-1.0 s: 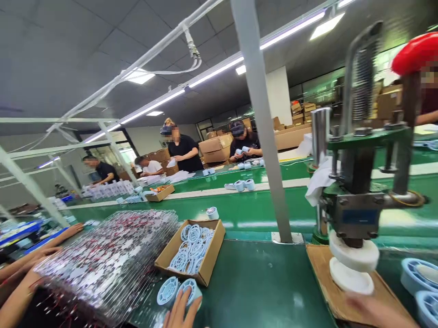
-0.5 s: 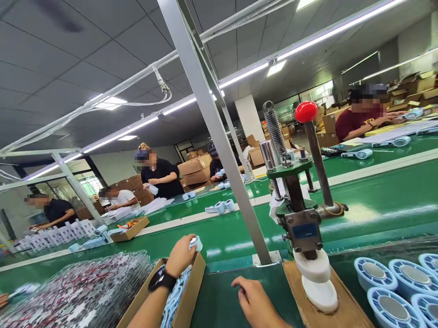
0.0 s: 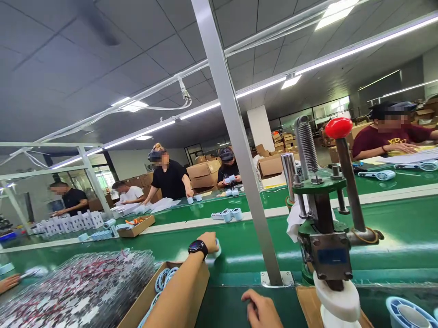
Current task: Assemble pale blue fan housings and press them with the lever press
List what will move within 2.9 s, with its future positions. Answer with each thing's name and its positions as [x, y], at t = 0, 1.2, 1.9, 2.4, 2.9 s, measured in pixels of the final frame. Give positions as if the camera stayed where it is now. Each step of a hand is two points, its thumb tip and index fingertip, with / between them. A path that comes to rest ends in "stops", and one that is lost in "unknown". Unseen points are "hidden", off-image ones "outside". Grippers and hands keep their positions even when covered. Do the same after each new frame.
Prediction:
pale blue fan housing with silver disc: [214, 249] [261, 302] outside outside outside
left hand: [224, 246]/[220, 242] [214, 318]/outside outside outside outside/[290, 314]
right hand: [252, 303]/[242, 298] [267, 319]/[255, 278] outside outside [360, 170]/[333, 139]

